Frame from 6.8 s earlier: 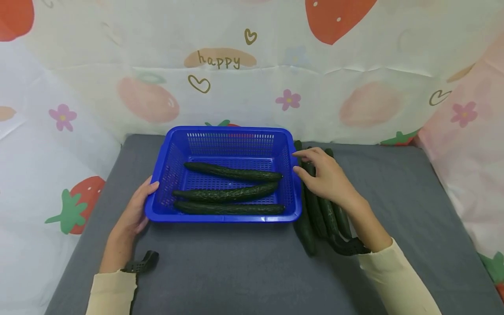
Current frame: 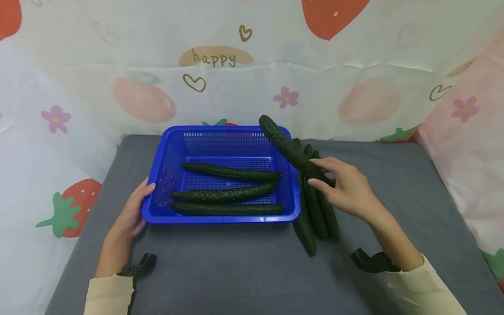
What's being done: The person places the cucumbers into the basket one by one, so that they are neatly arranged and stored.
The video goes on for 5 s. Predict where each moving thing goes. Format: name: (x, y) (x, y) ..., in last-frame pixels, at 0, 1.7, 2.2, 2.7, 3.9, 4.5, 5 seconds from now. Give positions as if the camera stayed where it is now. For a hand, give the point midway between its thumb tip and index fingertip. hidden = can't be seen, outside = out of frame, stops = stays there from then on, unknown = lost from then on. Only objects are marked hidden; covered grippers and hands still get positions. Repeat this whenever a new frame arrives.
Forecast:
thick dark green cucumber: (302, 162) (225, 163) (232, 182) stops
right hand: (302, 172) (239, 165) (239, 161) (254, 164) (286, 168) (311, 175) (316, 179)

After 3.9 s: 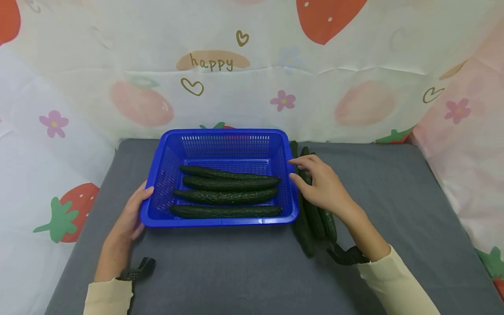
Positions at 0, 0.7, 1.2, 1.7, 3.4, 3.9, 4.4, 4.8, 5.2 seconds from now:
bumpy dark green cucumber: (325, 213) (325, 213) (325, 213) (325, 213) (322, 201) (325, 203) (326, 201) (321, 195) (314, 182)
right hand: (284, 170) (308, 176) (314, 180) (313, 185) (311, 190) (316, 196) (316, 193) (312, 187) (306, 177)

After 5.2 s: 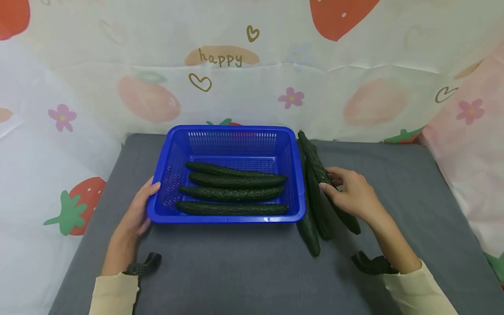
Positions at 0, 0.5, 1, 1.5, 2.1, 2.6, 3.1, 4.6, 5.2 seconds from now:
bumpy dark green cucumber: (324, 182) (306, 166) (287, 161) (267, 154) (240, 152) (232, 149) (235, 161) stops
right hand: (312, 176) (297, 167) (280, 162) (266, 158) (245, 155) (236, 151) (239, 150) (283, 159) (302, 167)

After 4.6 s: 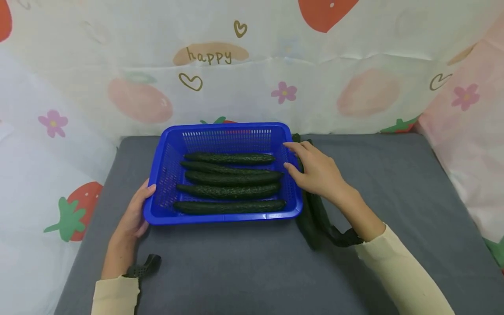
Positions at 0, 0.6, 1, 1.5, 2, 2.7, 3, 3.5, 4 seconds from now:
curved dark green cucumber: (314, 199) (314, 199) (314, 199) (310, 188) (311, 187) (321, 193) stops
right hand: (278, 156) (297, 163) (302, 171) (304, 179) (302, 178) (308, 183) (308, 183) (312, 181) (313, 181)

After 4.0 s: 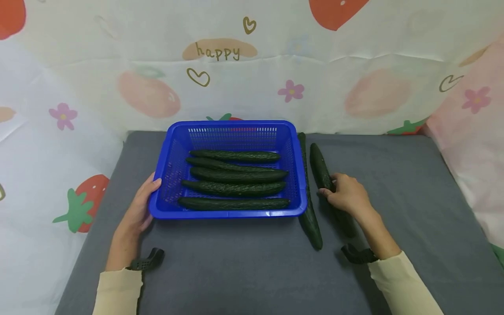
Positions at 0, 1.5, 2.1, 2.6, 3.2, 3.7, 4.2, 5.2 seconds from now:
curved dark green cucumber: (328, 192) (330, 189) (334, 178) (328, 164) (302, 152) (272, 153) (242, 162) (229, 194)
right hand: (317, 181) (319, 180) (323, 172) (317, 162) (294, 153) (272, 156) (249, 164) (237, 168)

